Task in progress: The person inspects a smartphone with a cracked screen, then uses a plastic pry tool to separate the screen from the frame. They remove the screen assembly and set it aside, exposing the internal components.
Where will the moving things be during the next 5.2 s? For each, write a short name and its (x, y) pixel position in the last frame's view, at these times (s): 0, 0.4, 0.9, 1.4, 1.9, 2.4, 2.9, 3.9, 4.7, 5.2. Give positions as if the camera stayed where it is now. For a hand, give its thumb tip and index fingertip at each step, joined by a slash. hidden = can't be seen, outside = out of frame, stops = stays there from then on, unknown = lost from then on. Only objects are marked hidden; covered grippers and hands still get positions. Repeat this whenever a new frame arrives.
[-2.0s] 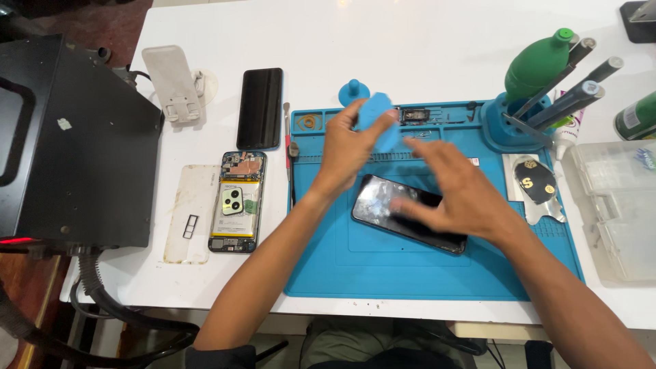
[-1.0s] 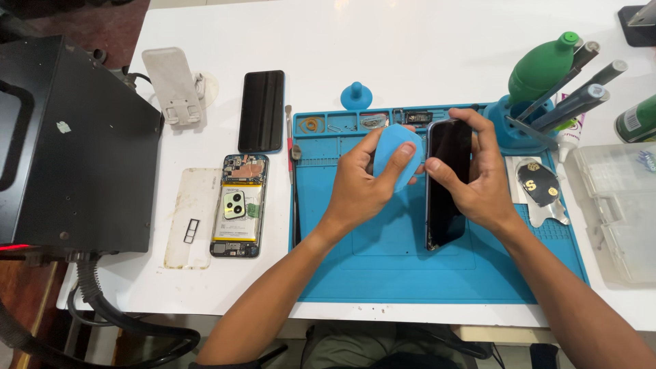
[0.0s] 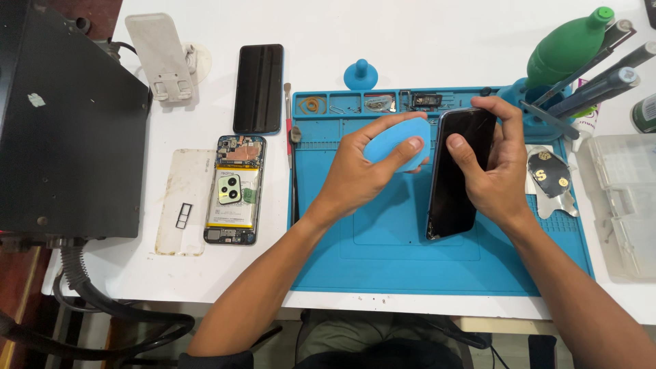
blue plastic pry tool: (398, 142) (396, 144) (399, 147) (398, 148) (404, 149) (412, 155) (412, 184) hidden hidden (355, 144)
smartphone with cracked screen: (457, 174) (455, 173) (455, 174) (454, 173) (454, 174) (456, 175) (463, 172) (466, 155) stops
left hand: (418, 143)/(424, 122) (417, 140)/(422, 122) (420, 141)/(420, 138) (419, 143)/(419, 134) (426, 145)/(423, 137) (430, 150)/(414, 160) (427, 183)/(414, 192) (391, 158)/(400, 151) (384, 157)/(387, 149) (377, 137)/(373, 129)
right hand: (452, 140)/(476, 101) (446, 142)/(475, 108) (443, 143)/(475, 109) (434, 149)/(474, 113) (436, 149)/(475, 116) (442, 144)/(480, 115) (461, 137)/(498, 117) (465, 150)/(498, 144) (481, 145)/(510, 143) (481, 137)/(511, 137)

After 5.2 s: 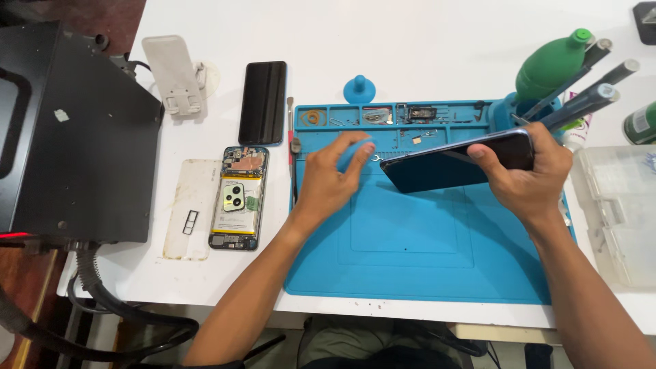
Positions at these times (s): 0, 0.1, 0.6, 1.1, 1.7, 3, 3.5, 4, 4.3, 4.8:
blue plastic pry tool: (352, 156) (353, 149) (371, 155) (374, 159) (386, 168) hidden hidden (387, 160) (383, 162) (380, 163)
left hand: (372, 150)/(369, 142) (371, 145)/(368, 134) (386, 156)/(383, 141) (387, 161)/(385, 127) (398, 175)/(393, 163) (397, 171)/(392, 170) (398, 166)/(385, 170) (393, 164)/(382, 168) (390, 164)/(382, 165) (388, 160)/(382, 172)

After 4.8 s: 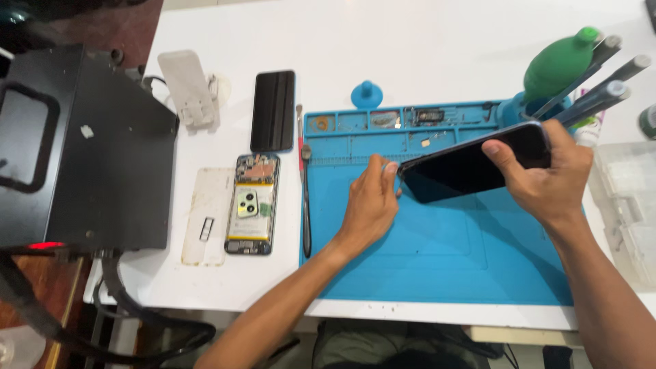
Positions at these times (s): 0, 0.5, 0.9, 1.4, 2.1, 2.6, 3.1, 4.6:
blue plastic pry tool: (388, 168) (375, 166) (374, 171) (421, 203) (420, 197) hidden hidden (425, 178)
smartphone with cracked screen: (473, 165) (469, 160) (438, 171) (432, 172) (441, 180) (451, 173) (461, 172) (483, 183)
left hand: (396, 165)/(391, 177) (387, 159)/(386, 156) (383, 168)/(381, 152) (413, 196)/(427, 181) (418, 192)/(428, 179) (428, 176)/(438, 167) (421, 168)/(437, 158) (446, 175)/(442, 162)
right hand: (489, 144)/(511, 145) (492, 161)/(507, 152) (455, 191)/(464, 174) (439, 190)/(420, 141) (467, 203)/(428, 154) (487, 175)/(436, 154) (500, 167)/(442, 158) (548, 190)/(454, 158)

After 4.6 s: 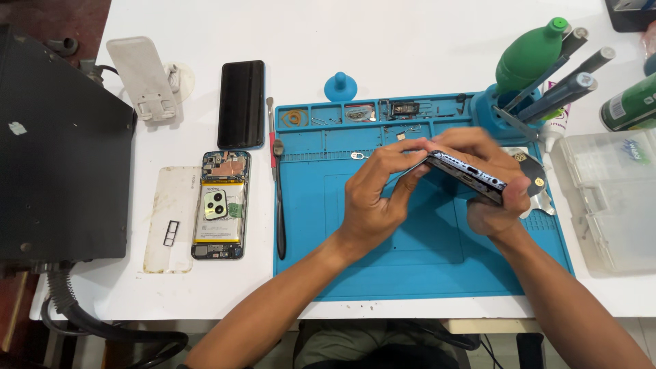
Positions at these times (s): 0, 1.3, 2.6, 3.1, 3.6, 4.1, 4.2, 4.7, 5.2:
blue plastic pry tool: (406, 173) (401, 193) (395, 168) (406, 169) (411, 169) hidden hidden hidden hidden
smartphone with cracked screen: (464, 177) (448, 172) (466, 171) (472, 171) (472, 170) stops
left hand: (427, 170)/(423, 157) (420, 185)/(412, 177) (406, 176)/(405, 166) (414, 182)/(410, 169) (420, 182)/(416, 170) (418, 180)/(417, 171) (416, 180)/(416, 173) (394, 177)/(402, 169) (364, 164)/(352, 138)
right hand: (529, 184)/(435, 152) (417, 158)/(429, 174) (511, 123)/(489, 146) (525, 123)/(491, 147) (522, 122)/(488, 142) (516, 123)/(483, 148) (519, 123)/(486, 146) (530, 114)/(504, 137) (544, 110)/(515, 137)

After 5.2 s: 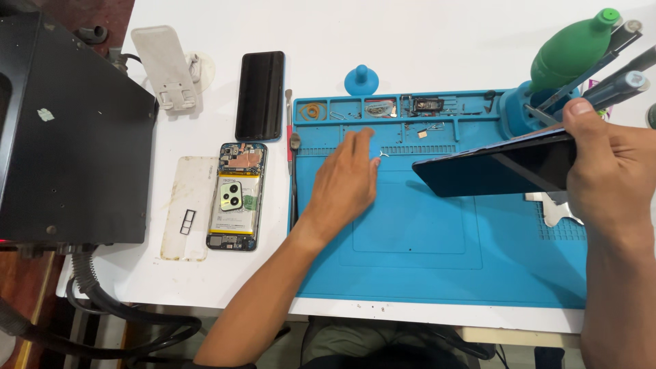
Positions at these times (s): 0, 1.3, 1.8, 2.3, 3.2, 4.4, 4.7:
smartphone with cracked screen: (494, 168) (418, 165) (417, 172) (391, 170) (377, 157) (388, 233) (396, 240)
phone back cover: hidden (430, 162) (439, 169) (422, 181) (434, 196) (478, 165) (457, 167)
left hand: (381, 162)/(369, 135) (430, 204)/(410, 132) (424, 208)/(410, 136) (394, 180)/(394, 134) (381, 172)/(368, 116) (384, 257)/(396, 204) (413, 230)/(402, 176)
right hand: (581, 110)/(546, 138) (428, 233)/(433, 140) (436, 234)/(438, 144) (439, 228)/(441, 155) (460, 195)/(457, 163) (507, 157)/(504, 135) (489, 167)/(485, 136)

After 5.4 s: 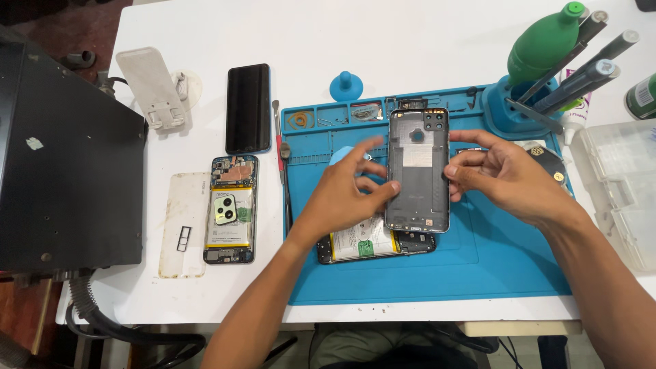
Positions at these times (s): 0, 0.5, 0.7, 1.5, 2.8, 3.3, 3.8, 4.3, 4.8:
smartphone with cracked screen: (376, 239) (376, 239) (376, 239) (376, 239) (376, 239) (376, 239) (376, 239) (381, 233) (393, 222)
phone back cover: (417, 170) (415, 169) (406, 178) (400, 172) (420, 179) (436, 194) (462, 165) (471, 162) (476, 163)
SIM tray with cards: (465, 154) (465, 154) (465, 154) hidden (453, 149) (437, 149) (450, 125) (458, 124) (464, 123)
left hand: (396, 187)/(386, 147) (390, 180)/(391, 173) (402, 171)/(403, 166) (398, 174)/(394, 159) (408, 182)/(410, 164) (424, 197)/(428, 178) (401, 170)/(378, 142) (370, 271)/(364, 207) (373, 256)/(373, 199)
right hand: (452, 173)/(448, 138) (447, 174)/(442, 143) (441, 182)/(434, 149) (444, 171)/(434, 137) (465, 154)/(465, 159) (463, 145)/(465, 131) (481, 153)/(488, 121) (486, 146)/(499, 135) (546, 136)/(551, 143)

